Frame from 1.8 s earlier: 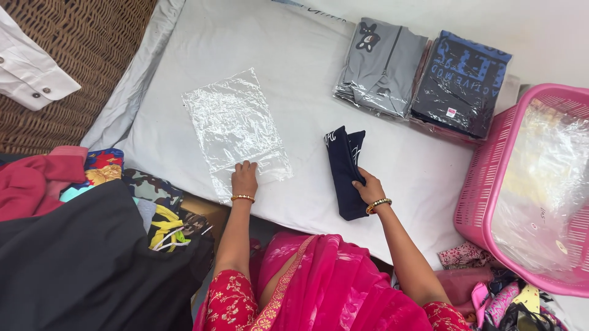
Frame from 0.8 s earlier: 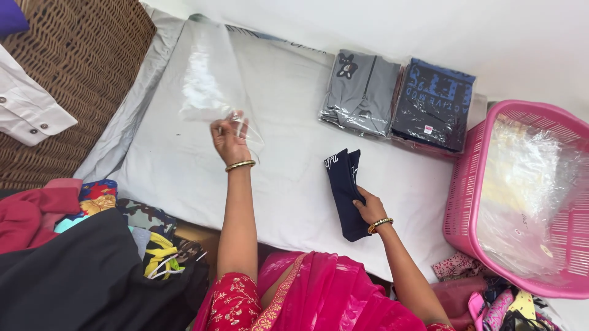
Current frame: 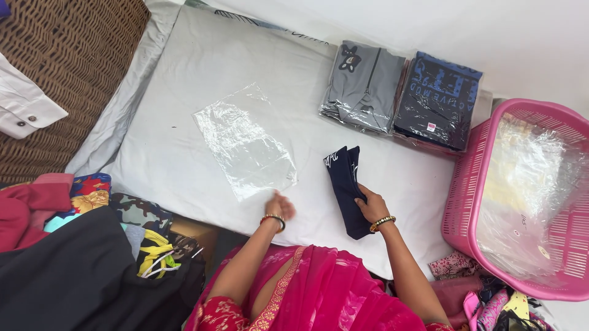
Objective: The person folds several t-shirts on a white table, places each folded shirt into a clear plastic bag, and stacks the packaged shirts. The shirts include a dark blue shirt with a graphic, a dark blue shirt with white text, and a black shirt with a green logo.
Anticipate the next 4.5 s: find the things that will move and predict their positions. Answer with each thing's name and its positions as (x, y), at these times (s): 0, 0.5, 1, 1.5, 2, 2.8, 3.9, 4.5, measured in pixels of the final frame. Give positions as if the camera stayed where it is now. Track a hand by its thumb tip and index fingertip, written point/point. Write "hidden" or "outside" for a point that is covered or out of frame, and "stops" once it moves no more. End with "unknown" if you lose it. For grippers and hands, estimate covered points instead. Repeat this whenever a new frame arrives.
clear plastic bag: (245, 143) (248, 145) (261, 151) (263, 146) (258, 148) (271, 150) (305, 164) (296, 159)
navy t-shirt with white script text: (347, 191) (349, 188) (354, 191) (353, 192) (328, 186) (324, 194) (318, 192) (314, 191)
left hand: (274, 188)/(281, 196) (289, 190)/(298, 169) (307, 179)/(306, 167) (291, 184)/(293, 178) (291, 187)/(296, 185) (289, 179)/(308, 160) (331, 233)/(339, 225) (325, 202)/(307, 195)
right hand: (357, 199)/(358, 183) (361, 200)/(359, 181) (364, 203)/(363, 184) (366, 204)/(364, 185) (345, 205)/(338, 186) (348, 213)/(331, 198) (331, 212)/(329, 189) (328, 201)/(330, 186)

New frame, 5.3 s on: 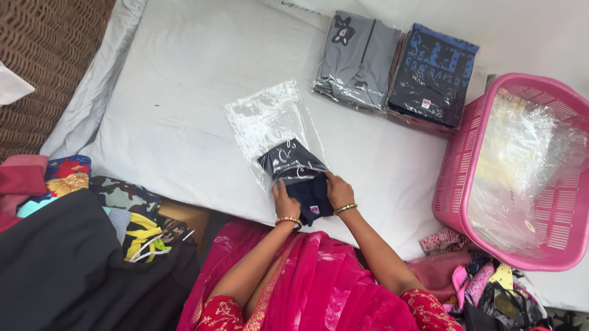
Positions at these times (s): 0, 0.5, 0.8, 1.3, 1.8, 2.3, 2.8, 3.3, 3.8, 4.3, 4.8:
navy t-shirt with white script text: (298, 180) (294, 181) (289, 181) (281, 184) (281, 186) (283, 186) (283, 185) (284, 185) (283, 187) (282, 187) (283, 172)
left hand: (290, 196)/(281, 174) (286, 203)/(275, 176) (279, 201)/(270, 179) (292, 201)/(296, 184) (305, 187)/(303, 171) (309, 170)/(308, 156) (287, 188)/(280, 168) (266, 210)/(261, 195) (273, 219)/(254, 212) (271, 222)/(258, 217) (301, 204)/(297, 196)
right hand: (328, 179)/(325, 170) (322, 182)/(325, 164) (316, 186)/(317, 169) (313, 189)/(314, 183) (308, 180)/(307, 168) (308, 175)/(309, 172) (315, 187)/(319, 173) (316, 204)/(323, 201) (313, 210)/(322, 188) (306, 218)/(308, 196) (295, 217)/(298, 186)

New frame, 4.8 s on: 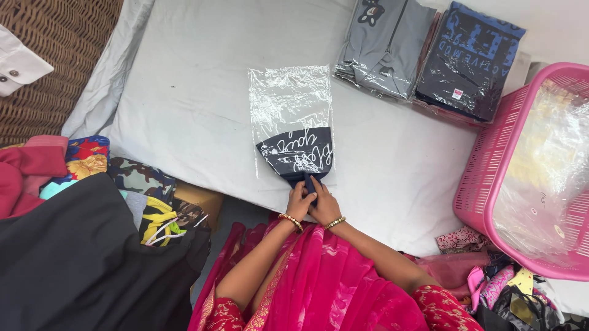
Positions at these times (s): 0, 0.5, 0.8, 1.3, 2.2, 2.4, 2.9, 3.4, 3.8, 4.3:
clear plastic bag: (292, 124) (281, 125) (281, 123) (275, 118) (278, 119) (278, 120) (285, 133) (290, 143) stops
navy t-shirt with white script text: (296, 161) (288, 151) (279, 115) (272, 97) (278, 105) (277, 108) (281, 121) (288, 132) stops
left hand: (313, 194)/(309, 185) (299, 209)/(292, 189) (298, 208)/(292, 189) (294, 208)/(290, 189) (296, 169)/(280, 147) (295, 148)/(265, 136) (276, 157)/(272, 154) (310, 183)/(310, 183) (304, 204)/(305, 203) (248, 152)/(247, 147)
right hand: (306, 208)/(311, 176) (306, 185)/(300, 162) (294, 155)/(290, 128) (284, 140)/(282, 109) (293, 145)/(292, 130) (298, 144)/(295, 132) (302, 158)/(305, 135) (302, 174)/(296, 149) (289, 176)/(277, 158) (293, 187)/(282, 169)

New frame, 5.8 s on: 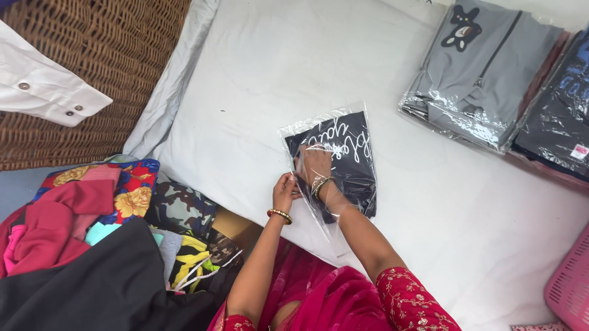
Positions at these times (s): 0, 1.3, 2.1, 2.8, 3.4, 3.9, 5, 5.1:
clear plastic bag: (335, 171) (327, 153) (339, 153) (340, 166) (337, 158) (342, 169) (352, 170) (353, 170)
navy t-shirt with white script text: (335, 163) (322, 141) (334, 143) (336, 153) (332, 145) (341, 164) (352, 169) (353, 169)
left hand: (292, 175)/(298, 174) (315, 221)/(316, 228) (317, 223)/(319, 220) (320, 209)/(321, 196) (314, 201)/(308, 204) (309, 215)/(304, 218) (311, 199)/(307, 208) (311, 198)/(306, 209)
right hand: (295, 160)/(303, 150) (304, 156)/(310, 134) (316, 210)/(303, 191) (364, 214)/(377, 191) (391, 179)/(399, 178) (395, 202)/(394, 205) (404, 199)/(407, 212) (404, 200)/(410, 214)

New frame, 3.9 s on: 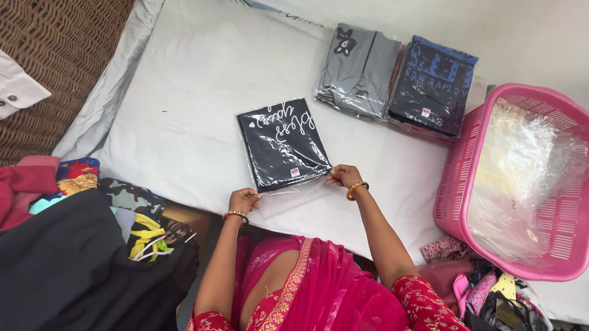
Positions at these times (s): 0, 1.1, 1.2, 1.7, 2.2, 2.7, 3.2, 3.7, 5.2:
clear plastic bag: (284, 149) (293, 142) (294, 142) (295, 158) (308, 163) (485, 78) (466, 71) (479, 71) (457, 80)
navy t-shirt with white script text: (283, 145) (293, 141) (294, 141) (295, 158) (308, 163) (485, 78) (466, 71) (479, 71) (457, 80)
black t-shirt: (75, 267) (75, 267) (75, 267) (75, 267) (75, 267) hidden hidden hidden (64, 234)
left hand: (262, 194)/(258, 197) (262, 171)/(260, 180) (262, 171)/(259, 182) (271, 197)/(261, 188) (277, 190)/(263, 178) (398, 103)/(391, 79) (402, 98)/(403, 78) (417, 103)/(422, 78) outside
right hand: (330, 170)/(330, 173) (334, 158)/(339, 167) (335, 159)/(341, 169) (334, 187)/(340, 177) (337, 184)/(340, 178) (487, 120)/(495, 112) (470, 111)/(477, 94) (448, 115)/(466, 104) (344, 196)/(345, 180)

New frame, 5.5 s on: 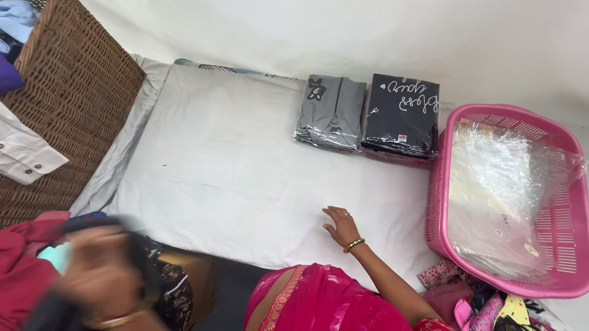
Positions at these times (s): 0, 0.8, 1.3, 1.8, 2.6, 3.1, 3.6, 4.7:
black t-shirt: (124, 271) (306, 214) (308, 209) (292, 179) (313, 225) (328, 192) (328, 192) (320, 196)
left hand: (118, 245)/(115, 244) (256, 213)/(240, 196) (265, 206)/(269, 203) (191, 167)/(181, 154) (227, 129)/(230, 125) (260, 193)/(255, 179) (258, 232)/(249, 211) (255, 191)/(256, 192)
right hand: (324, 228)/(324, 211) (367, 212)/(371, 203) (309, 202)/(291, 185) (390, 163)/(385, 152) (423, 201)/(423, 195) (371, 233)/(375, 221) (375, 257)/(369, 244) (385, 230)/(395, 221)

